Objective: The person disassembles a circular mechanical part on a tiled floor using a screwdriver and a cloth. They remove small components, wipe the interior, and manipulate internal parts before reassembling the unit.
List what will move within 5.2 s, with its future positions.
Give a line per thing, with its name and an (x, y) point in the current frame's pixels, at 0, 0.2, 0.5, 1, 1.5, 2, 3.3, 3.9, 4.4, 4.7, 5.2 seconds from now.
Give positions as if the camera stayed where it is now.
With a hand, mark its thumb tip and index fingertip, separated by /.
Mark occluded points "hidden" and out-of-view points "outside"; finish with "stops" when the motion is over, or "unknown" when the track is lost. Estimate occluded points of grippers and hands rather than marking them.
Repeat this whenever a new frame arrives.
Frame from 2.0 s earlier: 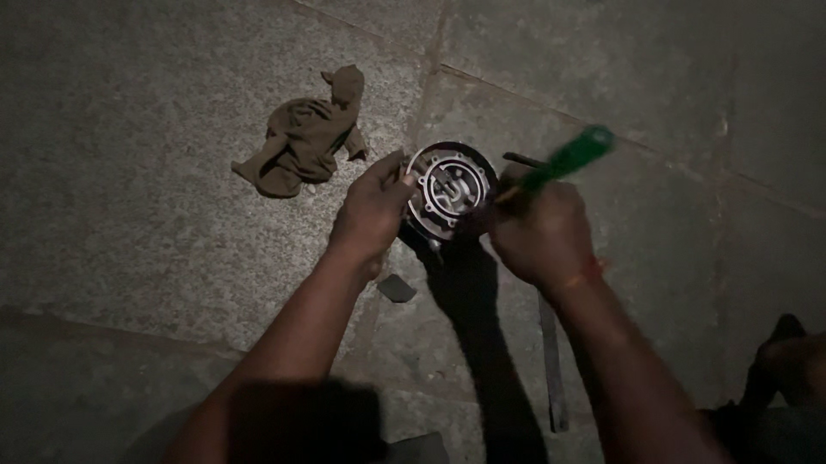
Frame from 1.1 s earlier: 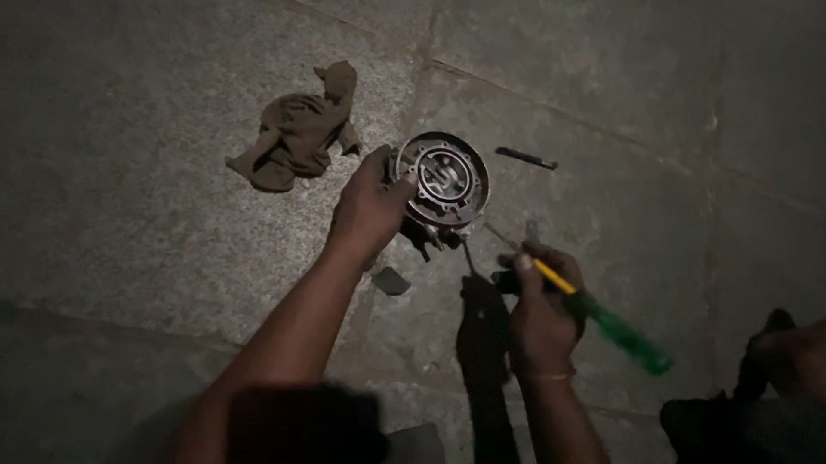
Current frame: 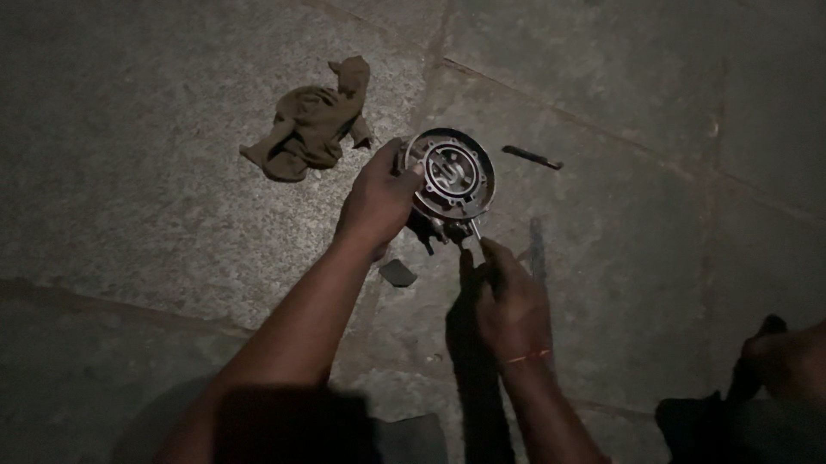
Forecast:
green and yellow screwdriver: (503, 291) (509, 289) (499, 292) (505, 290) (509, 293) (508, 295) (523, 318) stops
small dark sandpaper scrap: (398, 273) (398, 273) (398, 273) (398, 273) (398, 273) (398, 273) (398, 273) (479, 243) (470, 253) (454, 284) (456, 295)
left hand: (419, 169)/(404, 144) (419, 168)/(398, 140) (418, 168)/(400, 141) (419, 169)/(397, 140) (418, 168)/(401, 140) (417, 166)/(398, 143) (427, 245)/(419, 142) (440, 234)/(426, 144) (440, 234)/(426, 145) (445, 237)/(427, 147) (452, 243)/(423, 151)
right hand: (486, 277)/(484, 242) (498, 277)/(490, 242) (483, 270)/(484, 241) (485, 262)/(485, 231) (492, 254)/(482, 234) (492, 259)/(479, 241) (435, 299)/(435, 272) (492, 243)/(497, 231) (484, 262)/(482, 250) (465, 285)/(473, 284) (536, 247)/(557, 242)

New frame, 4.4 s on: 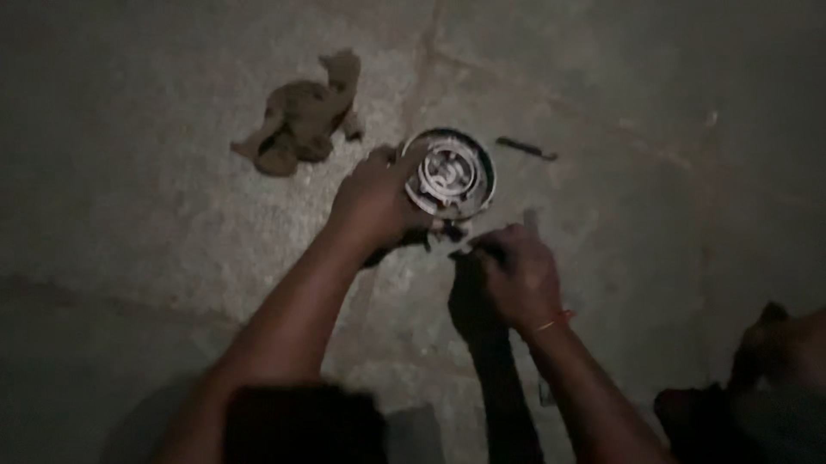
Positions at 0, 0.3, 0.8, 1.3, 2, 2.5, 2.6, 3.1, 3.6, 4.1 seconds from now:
small dark sandpaper scrap: (466, 246) (450, 278) (452, 289) stops
long flat metal blade: (538, 309) (538, 309) (545, 304) (506, 308) (506, 326) (505, 319) (507, 321) (507, 321) (520, 325) (516, 294)
left hand: (436, 228)/(421, 139) (441, 230)/(421, 141) (448, 237)/(417, 145) (451, 225)/(409, 138) (456, 230)/(420, 143) (450, 231)/(415, 144) (454, 228)/(418, 139) (455, 232)/(418, 141) (462, 219)/(419, 148) (457, 191)/(416, 166)
right hand: (481, 255)/(479, 243) (462, 278)/(470, 277) (534, 240)/(555, 234) (483, 230)/(491, 229) (475, 237)/(484, 239) (474, 243)/(488, 237) (469, 241)/(477, 232) (477, 239)/(489, 235) (499, 235)/(504, 231) (495, 210)/(488, 214)

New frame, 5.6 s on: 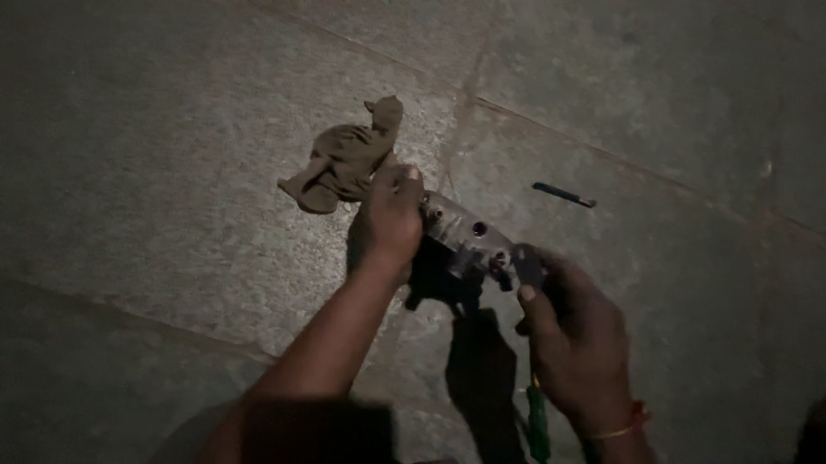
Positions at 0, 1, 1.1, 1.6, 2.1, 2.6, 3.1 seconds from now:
long flat metal blade: (564, 354) (584, 324) (576, 327) (579, 309) (584, 336) (599, 317) (601, 339)
left hand: (416, 176)/(414, 178) (421, 179)/(414, 175) (420, 180)/(414, 175) (421, 183)/(414, 179) (421, 184)/(412, 176) (426, 188)/(415, 182) (416, 196)/(407, 186)
right hand: (528, 288)/(531, 258) (521, 252)/(525, 232) (508, 236)/(520, 215) (512, 237)/(509, 212) (523, 254)/(523, 224) (532, 230)/(533, 207) (522, 270)/(515, 247)

